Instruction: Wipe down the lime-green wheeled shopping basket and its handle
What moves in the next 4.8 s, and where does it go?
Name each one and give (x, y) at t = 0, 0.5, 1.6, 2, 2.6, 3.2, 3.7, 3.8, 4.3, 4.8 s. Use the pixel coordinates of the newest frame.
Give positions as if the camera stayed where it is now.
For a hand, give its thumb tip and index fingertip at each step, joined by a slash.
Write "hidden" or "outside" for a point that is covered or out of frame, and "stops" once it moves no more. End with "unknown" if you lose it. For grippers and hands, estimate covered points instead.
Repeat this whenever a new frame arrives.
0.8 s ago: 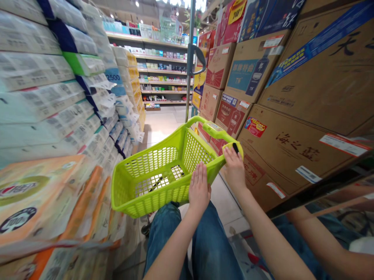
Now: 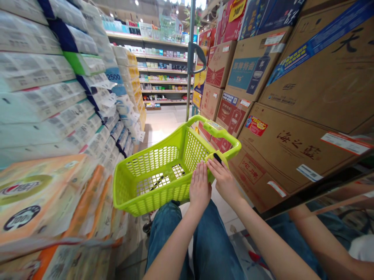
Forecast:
yellow and black cleaning cloth: (216, 158) (218, 157) (221, 155) (241, 145) (236, 146) (239, 146) (241, 145) (232, 149) (240, 145) (216, 158)
right hand: (221, 175)/(207, 161) (221, 175)/(209, 159) (223, 173)/(210, 159) (236, 161)/(227, 146) (236, 164)/(225, 147) (235, 164)/(225, 147) (238, 161)/(228, 146) (229, 166)/(218, 152) (236, 162)/(227, 145) (221, 174)/(206, 163)

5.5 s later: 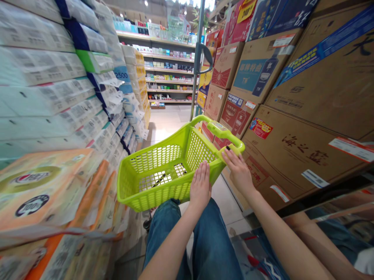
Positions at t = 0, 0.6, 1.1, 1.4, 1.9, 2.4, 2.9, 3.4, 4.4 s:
lime-green wheeled shopping basket: (176, 166) (177, 165) (175, 166) (176, 166) (178, 165) (177, 166) (177, 167) (177, 168) (186, 180)
yellow and black cleaning cloth: (229, 151) (231, 150) (218, 157) (241, 145) (242, 145) (231, 150) (220, 156) (218, 157) (246, 156)
right hand: (234, 167)/(221, 153) (235, 168)/(223, 152) (225, 174)/(213, 157) (237, 163)/(232, 144) (240, 162)/(233, 144) (235, 167)/(224, 151) (228, 172)/(214, 157) (222, 172)/(209, 160) (241, 171)/(232, 168)

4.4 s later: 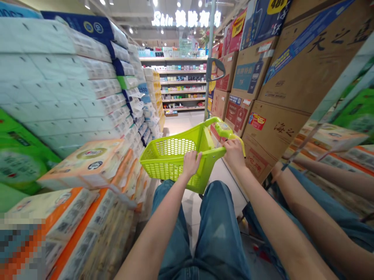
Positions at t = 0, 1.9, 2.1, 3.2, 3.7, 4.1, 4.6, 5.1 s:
lime-green wheeled shopping basket: (186, 156) (177, 146) (176, 147) (181, 150) stops
yellow and black cleaning cloth: (230, 136) (154, 159) (152, 162) (158, 166) (162, 165) (161, 166) (160, 166) (181, 188)
left hand: (200, 153)/(199, 156) (159, 161)/(157, 152) (158, 164)/(155, 156) (164, 165)/(161, 158) (168, 166)/(164, 158) (166, 165)/(162, 158) (164, 175)/(153, 159) (177, 197)/(168, 176)

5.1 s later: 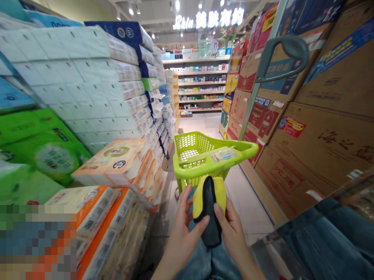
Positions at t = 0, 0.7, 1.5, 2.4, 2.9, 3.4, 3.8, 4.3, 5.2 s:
yellow and black cleaning cloth: (209, 204) (202, 201) (188, 173) (197, 175) (179, 179) (193, 175) (208, 170) (195, 175) (216, 166)
left hand: (206, 215)/(193, 187) (205, 218)/(202, 203) (180, 184)/(181, 165) (185, 192)/(182, 173) (186, 194)/(187, 177) (187, 194)/(181, 175) stops
right hand: (214, 205)/(210, 197) (201, 234)/(206, 203) (193, 186)/(184, 164) (208, 186)/(197, 167) (189, 190)/(175, 172) (203, 186)/(193, 164) (219, 181)/(209, 162) (206, 185)/(194, 167) (222, 180)/(219, 158)

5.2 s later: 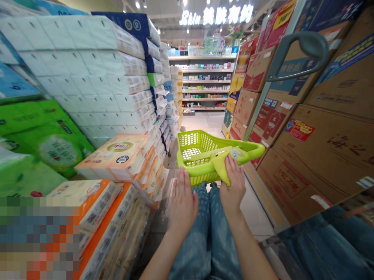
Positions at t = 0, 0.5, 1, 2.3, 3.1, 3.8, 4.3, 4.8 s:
yellow and black cleaning cloth: (222, 166) (210, 170) (190, 177) (188, 177) (188, 176) (188, 177) (204, 171) (223, 166)
right hand: (228, 181)/(226, 158) (218, 182)/(209, 163) (200, 190)/(188, 171) (200, 192)/(188, 170) (200, 189)/(186, 170) (200, 190)/(186, 171) (213, 186)/(205, 161) (230, 182)/(226, 157)

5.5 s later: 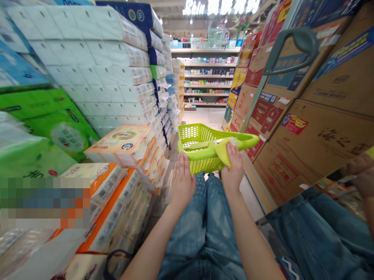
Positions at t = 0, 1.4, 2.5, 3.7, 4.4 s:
yellow and black cleaning cloth: (226, 150) (201, 153) (239, 146) (238, 154) (241, 153)
left hand: (190, 174)/(186, 154) (188, 173)/(182, 155) (188, 171)/(181, 155) (196, 167)/(196, 150) (201, 167)/(202, 151)
right hand: (227, 167)/(228, 143) (209, 167)/(202, 144) (243, 159)/(240, 139) (240, 167)/(243, 147) (240, 168)/(249, 146)

